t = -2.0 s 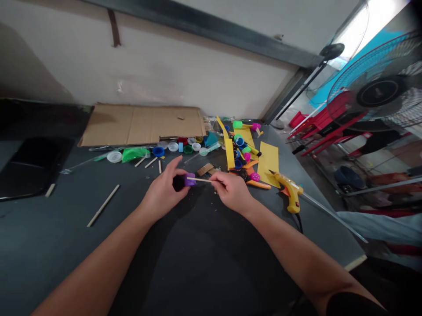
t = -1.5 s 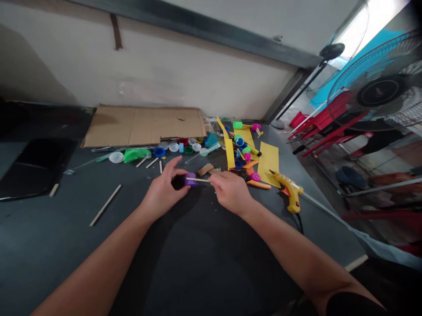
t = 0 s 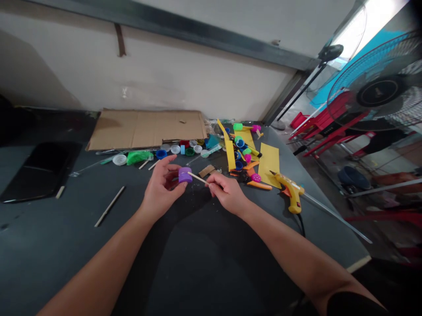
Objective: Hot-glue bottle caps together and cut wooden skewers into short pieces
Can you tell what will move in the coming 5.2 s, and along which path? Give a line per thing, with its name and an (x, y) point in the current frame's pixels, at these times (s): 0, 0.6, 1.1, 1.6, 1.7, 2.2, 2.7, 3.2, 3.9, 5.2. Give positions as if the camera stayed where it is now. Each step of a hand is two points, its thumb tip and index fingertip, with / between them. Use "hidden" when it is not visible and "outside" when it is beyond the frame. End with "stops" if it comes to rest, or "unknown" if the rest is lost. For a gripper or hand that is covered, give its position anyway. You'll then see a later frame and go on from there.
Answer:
purple bottle cap assembly: (185, 175) (184, 179) (187, 177) (186, 176) (185, 176) (185, 175) (186, 175) (187, 177) (186, 177) (173, 170)
short wooden skewer piece: (200, 179) (196, 181) (199, 179) (200, 178) (200, 179) (200, 179) (199, 179) (200, 177) (199, 178) (212, 170)
left hand: (188, 183)/(178, 158) (189, 185)/(182, 160) (189, 183)/(179, 159) (189, 182)/(179, 159) (188, 182)/(177, 158) (188, 182)/(177, 158) (188, 182)/(177, 159) (189, 184)/(181, 160) (189, 183)/(179, 159) (169, 167)/(169, 155)
right hand: (211, 185)/(208, 188) (207, 187)/(204, 191) (208, 186)/(205, 190) (209, 185)/(206, 188) (209, 185)/(207, 189) (209, 186)/(207, 190) (210, 184)/(206, 188) (213, 181)/(208, 185) (214, 181)/(208, 184) (218, 176)/(219, 170)

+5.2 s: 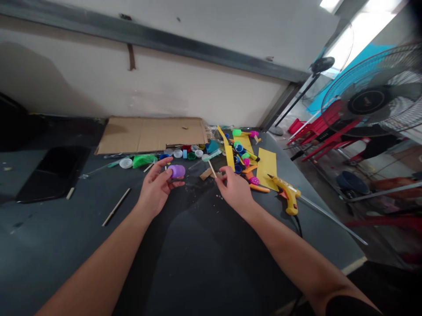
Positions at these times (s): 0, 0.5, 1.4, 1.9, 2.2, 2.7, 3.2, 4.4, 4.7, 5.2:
purple bottle cap assembly: (177, 172) (179, 175) (191, 183) (188, 180) (186, 178) (187, 180) (187, 180) stops
yellow hot glue gun: (288, 191) (288, 191) (277, 183) (228, 184) (225, 180) (224, 182) stops
left hand: (173, 169)/(174, 159) (180, 177)/(177, 161) (195, 190)/(189, 169) (194, 188)/(187, 175) (191, 184)/(185, 173) (192, 186)/(188, 174) (192, 187)/(189, 174) (192, 187)/(189, 175) stops
right hand: (219, 179)/(220, 173) (293, 183)/(294, 191) (283, 191)/(265, 186) (232, 189)/(222, 189) (223, 185)/(218, 186) (219, 188)/(218, 193) (217, 191)/(220, 197) stops

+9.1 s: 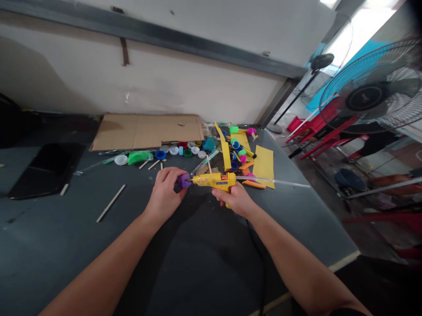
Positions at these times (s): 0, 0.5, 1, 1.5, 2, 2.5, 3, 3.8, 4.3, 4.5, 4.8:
purple bottle cap assembly: (185, 180) (184, 179) (183, 177) (182, 174) (176, 170) (171, 166) (172, 168) (180, 171) (193, 185) (197, 186) (198, 185)
yellow hot glue gun: (218, 183) (219, 182) (222, 179) (222, 178) (235, 173) (286, 162) (280, 185) (283, 188) stops
left hand: (183, 183)/(186, 175) (183, 183)/(186, 174) (183, 182)/(184, 173) (187, 182)/(180, 169) (177, 174)/(176, 167) (173, 169)/(169, 164) (175, 170)/(170, 165) (186, 176)/(178, 167) (195, 185)/(194, 178) (194, 182)/(196, 176) (192, 180)/(196, 175)
right hand: (212, 191)/(217, 197) (212, 190)/(217, 196) (215, 187)/(217, 192) (215, 186)/(216, 192) (239, 177)/(227, 175) (288, 169)/(279, 164) (284, 188)/(282, 187) (283, 181)/(287, 186) (194, 204)/(196, 179) (196, 200)/(198, 182) (198, 194)/(199, 180)

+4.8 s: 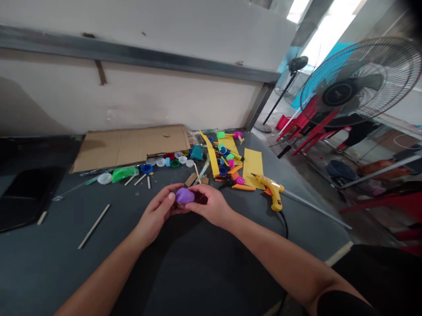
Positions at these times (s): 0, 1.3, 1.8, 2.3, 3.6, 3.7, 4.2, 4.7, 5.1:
purple bottle cap assembly: (185, 197) (195, 187) (195, 187) (199, 183) (226, 162) (224, 164) (221, 166) (192, 192) (191, 194)
large brown cardboard sheet: (134, 147) (134, 147) (134, 147) (127, 142) (169, 257) (165, 244) (172, 232) stops
left hand: (177, 192)/(183, 187) (174, 192)/(173, 195) (145, 169)/(149, 158) (136, 155)/(137, 149) (198, 297)/(201, 277) (194, 283)/(201, 266) (191, 264)/(202, 252) (196, 258)/(193, 212) (178, 189)/(178, 188)
right hand: (185, 206)/(185, 192) (194, 196)/(194, 185) (195, 195)/(194, 184) (199, 191)/(198, 182) (228, 171)/(226, 162) (226, 173)/(224, 163) (221, 175)/(219, 166) (194, 200)/(191, 188) (195, 203)/(191, 189)

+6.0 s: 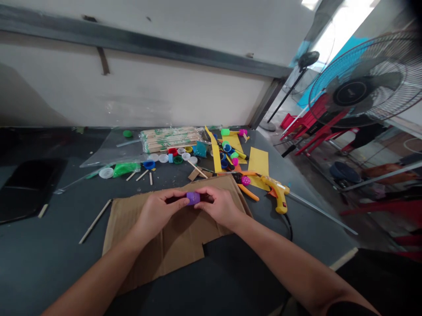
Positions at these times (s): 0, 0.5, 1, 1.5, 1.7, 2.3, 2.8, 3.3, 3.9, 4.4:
left hand: (189, 198)/(189, 195) (188, 199)/(186, 189) (189, 200)/(188, 191) (189, 201)/(188, 193) (188, 199)/(188, 189) (188, 199)/(188, 191) (188, 199)/(188, 191) (187, 196)/(188, 187) (186, 195)/(186, 189) (187, 194)/(184, 182)
right hand: (194, 206)/(193, 194) (197, 202)/(194, 185) (196, 201)/(196, 190) (195, 203)/(195, 193) (196, 201)/(196, 192) (199, 200)/(192, 194) (200, 199)/(192, 193) (200, 197)/(195, 187) (197, 200)/(193, 190) (196, 200)/(195, 187)

